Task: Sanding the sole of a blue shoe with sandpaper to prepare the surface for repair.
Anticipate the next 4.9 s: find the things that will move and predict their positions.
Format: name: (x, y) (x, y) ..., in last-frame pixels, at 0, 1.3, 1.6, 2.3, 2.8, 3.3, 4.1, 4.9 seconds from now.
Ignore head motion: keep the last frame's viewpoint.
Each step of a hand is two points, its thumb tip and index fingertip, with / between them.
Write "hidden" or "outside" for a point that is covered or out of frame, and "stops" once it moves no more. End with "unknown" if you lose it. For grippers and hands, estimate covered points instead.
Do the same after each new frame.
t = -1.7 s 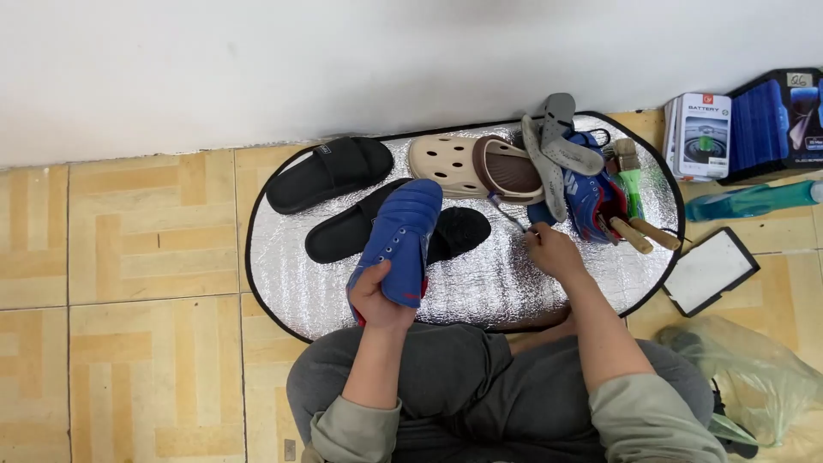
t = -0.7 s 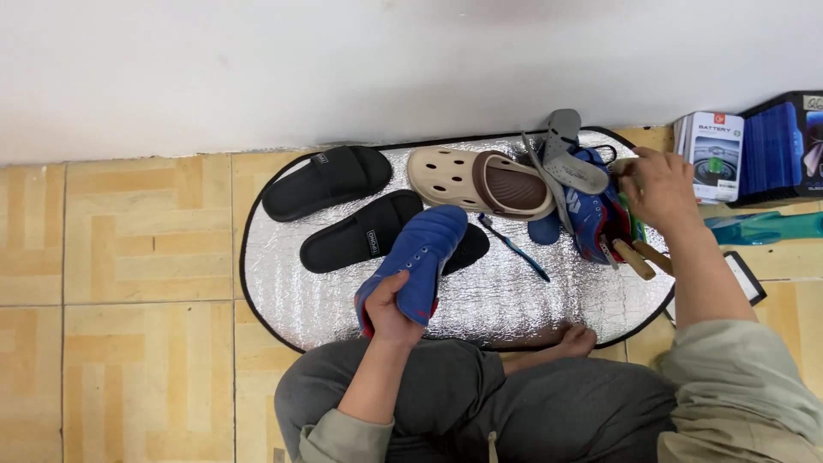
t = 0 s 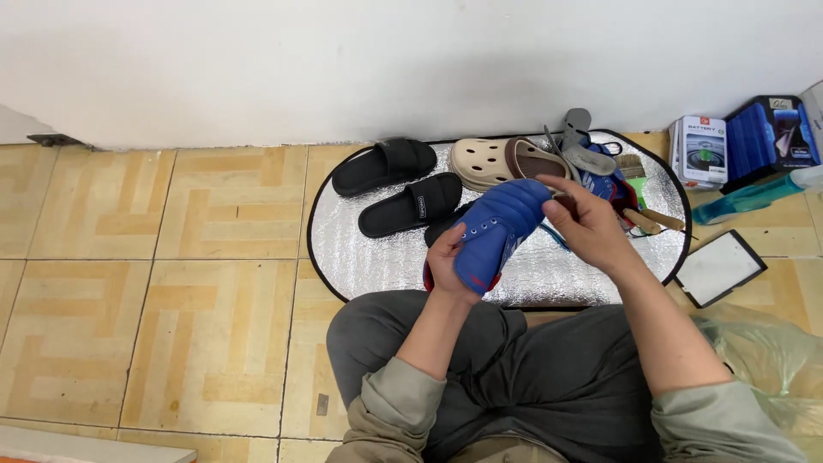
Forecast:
blue sports shoe with red lining: (495, 231) (473, 225) (473, 225) (466, 231) (477, 240) (466, 239) (464, 235) (460, 262)
brown sandpaper strip: (562, 202) (515, 215) (513, 218) (513, 220) (496, 217) (514, 219) (525, 205) (519, 223)
left hand: (463, 225)/(480, 214) (448, 209)/(463, 203) (449, 212)/(464, 210) (440, 221)/(454, 216) (449, 233)/(465, 218) (437, 227)/(458, 204) (446, 225)/(460, 213) (508, 279)/(509, 274)
right hand: (549, 202)/(538, 181) (520, 217)/(521, 217) (517, 218)/(514, 217) (516, 220)/(515, 220) (503, 213)/(497, 214) (522, 213)/(520, 223) (532, 199)/(526, 205) (516, 218)/(515, 221)

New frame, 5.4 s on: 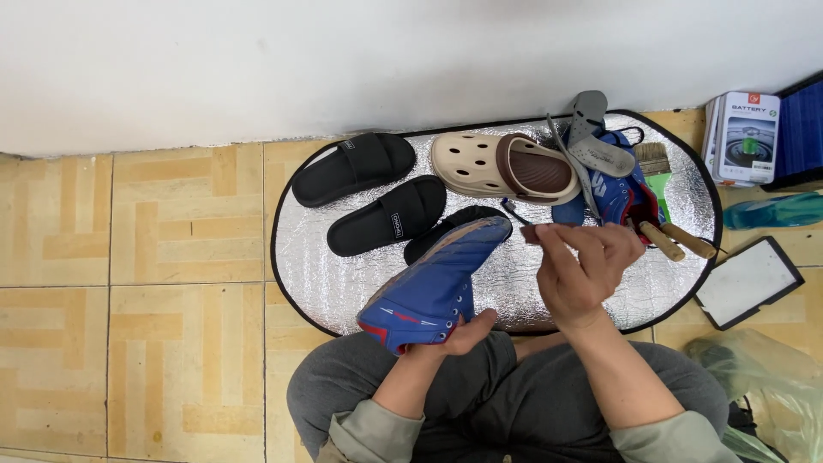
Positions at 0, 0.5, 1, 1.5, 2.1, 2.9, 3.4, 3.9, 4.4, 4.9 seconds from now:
blue sports shoe with red lining: (430, 286) (430, 282) (454, 260) (466, 255) (463, 254) (464, 256) (463, 260) (457, 260) (463, 258) (465, 252)
brown sandpaper strip: (535, 233) (535, 209) (525, 265) (547, 237) (526, 245) (529, 253) (549, 219) (549, 221) (524, 250) (493, 272)
left hand: (490, 312)/(474, 288) (484, 305)/(473, 289) (429, 221)/(446, 235) (453, 205)/(472, 224) (452, 210)/(463, 223) (459, 212)/(467, 229) (471, 236)/(478, 237) (480, 249)/(484, 261) (500, 314)/(502, 279) (491, 282)/(497, 272)
right hand: (538, 220)/(533, 230) (548, 199)/(535, 206) (509, 274)/(505, 288) (534, 248)/(526, 252) (509, 259)/(504, 262) (522, 266)/(504, 269) (551, 214)/(536, 221) (551, 215)/(537, 224) (511, 264)/(495, 273) (493, 278)/(468, 275)

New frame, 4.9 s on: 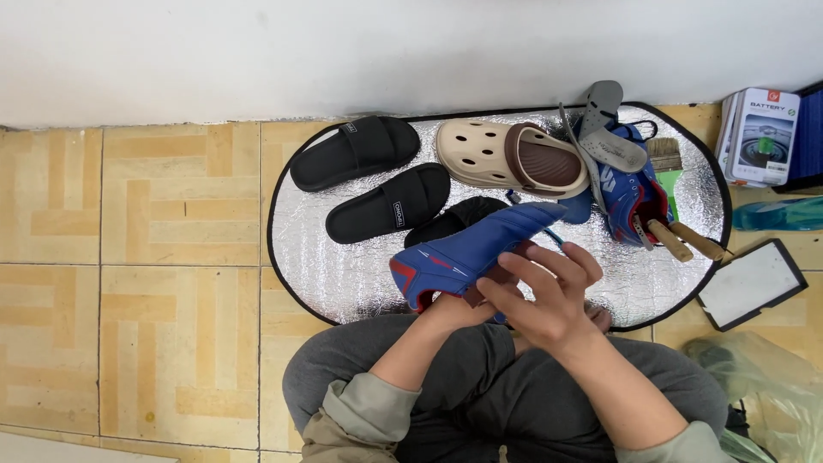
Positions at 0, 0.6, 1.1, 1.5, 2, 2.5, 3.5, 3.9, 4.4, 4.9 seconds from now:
brown sandpaper strip: (500, 271) (499, 272) (501, 273) (532, 237) (552, 234) (542, 240) (529, 249) (526, 256) (524, 254) (510, 276)
left hand: (494, 282)/(501, 273) (509, 271)/(508, 267) (508, 269)/(505, 270) (505, 270)/(499, 277) (495, 277)/(503, 268) (511, 277)/(509, 277) (503, 276)/(495, 276) (499, 273)/(489, 268) (489, 271)/(482, 258) (504, 274)/(498, 264)
right hand: (501, 278)/(474, 274) (499, 272)/(489, 280) (509, 273)/(486, 277) (522, 243)/(511, 260) (565, 231)/(528, 241) (541, 242)/(521, 252) (527, 251)/(504, 267) (515, 262)/(501, 276) (521, 260)/(502, 269) (497, 277)/(496, 287)

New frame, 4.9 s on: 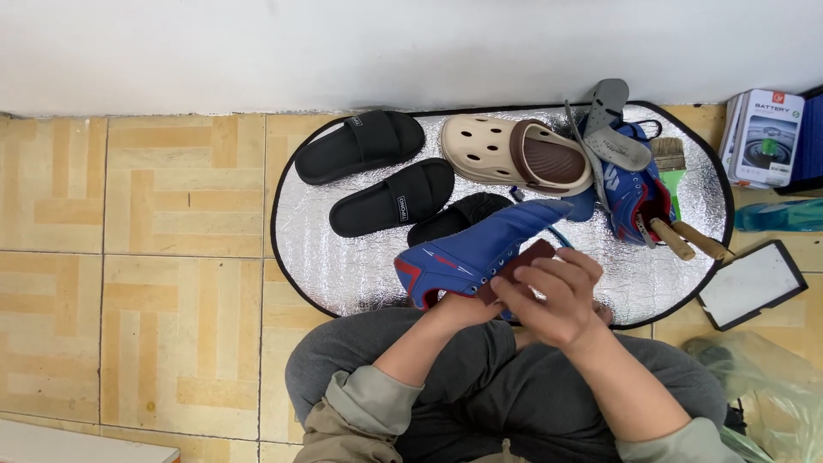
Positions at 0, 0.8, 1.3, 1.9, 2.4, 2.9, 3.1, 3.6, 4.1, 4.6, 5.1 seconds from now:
brown sandpaper strip: (516, 270) (535, 239) (513, 269) (532, 256) (554, 228) (540, 243) (545, 241) (556, 220) (523, 257) (552, 234) (550, 225)
left hand: (508, 268)/(502, 258) (496, 271)/(495, 257) (520, 290)/(522, 266) (504, 275)/(508, 258) (492, 277)/(496, 264) (516, 295)/(518, 270) (521, 287)/(527, 261) (514, 257)/(525, 228) (477, 231)/(504, 203) (478, 235)/(485, 228) (491, 274)/(479, 271)
right hand: (503, 270)/(502, 281) (536, 237)/(525, 248) (501, 277)/(491, 286) (531, 256)/(512, 262) (543, 227)/(533, 239) (542, 242)/(517, 248) (545, 235)/(522, 244) (552, 219)/(537, 232) (529, 251)/(507, 260) (545, 231)/(530, 241) (549, 225)/(532, 236)

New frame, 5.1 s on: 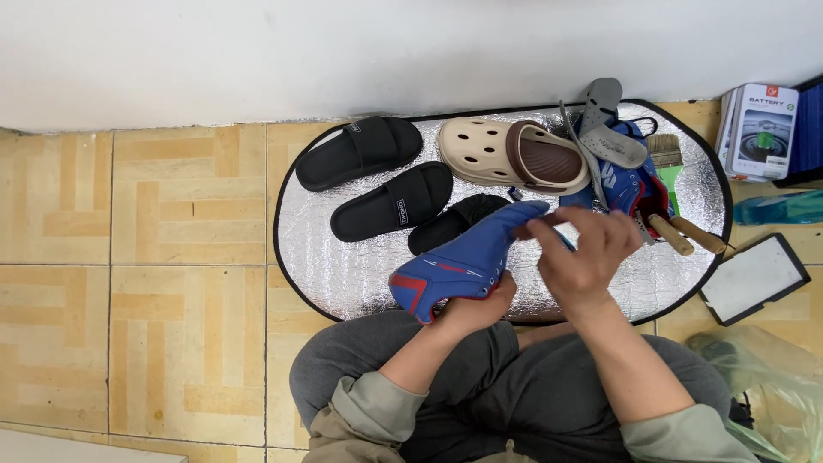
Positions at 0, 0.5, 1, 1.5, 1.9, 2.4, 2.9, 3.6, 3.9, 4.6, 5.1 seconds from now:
blue sports shoe with red lining: (463, 260) (467, 255) (502, 263) (508, 258) (545, 249) (524, 241) (529, 237) (537, 237) (537, 233) (527, 229) (530, 234)
brown sandpaper strip: (544, 223) (534, 244) (542, 285) (544, 255) (585, 227) (545, 242) (539, 244) (543, 260) (505, 277) (555, 247) (567, 234)
left hand: (488, 273)/(476, 271) (502, 276)/(506, 267) (496, 245)/(496, 246) (503, 285)/(514, 259) (529, 313)/(514, 293) (510, 289)/(496, 284) (512, 291)/(497, 286) (515, 290)/(500, 293) (509, 295)/(500, 293) (504, 295)/(499, 279) (505, 297)/(503, 274)
right hand: (543, 222)/(526, 233) (547, 227)/(518, 241) (542, 284)/(539, 278) (560, 240)/(564, 233) (602, 205)/(593, 203) (563, 236)/(535, 248) (553, 243)/(528, 254) (554, 260)/(517, 264) (516, 281)/(500, 269) (523, 270)/(519, 262) (540, 253)/(528, 254)

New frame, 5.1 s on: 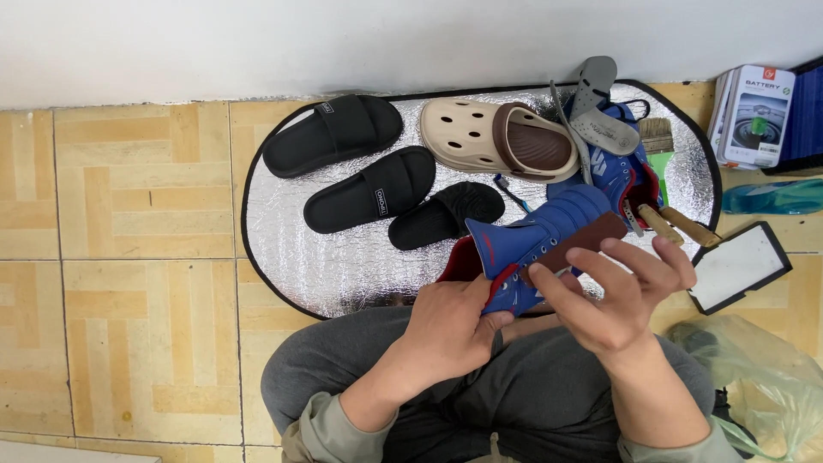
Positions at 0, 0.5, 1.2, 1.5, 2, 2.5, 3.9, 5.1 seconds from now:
blue sports shoe with red lining: (530, 244) (535, 259) (534, 259) (534, 252) (538, 247) (543, 235) (526, 289) (511, 270)
brown sandpaper strip: (574, 248) (570, 248) (569, 248) (569, 250) (568, 258) (579, 261) (577, 253) (552, 239)
left hand: (502, 315)/(500, 289) (508, 325)/(502, 302) (508, 326)/(502, 301) (503, 317)/(502, 289) (510, 319)/(507, 293) (509, 311)/(511, 287) (507, 321)/(504, 295) (491, 285)/(509, 257)
right hand: (543, 268)/(529, 270) (556, 265)/(525, 279) (554, 270)/(526, 276) (548, 268)/(528, 273) (557, 273)/(530, 273) (549, 279)/(541, 274) (552, 285)/(536, 288) (535, 270)/(519, 269)

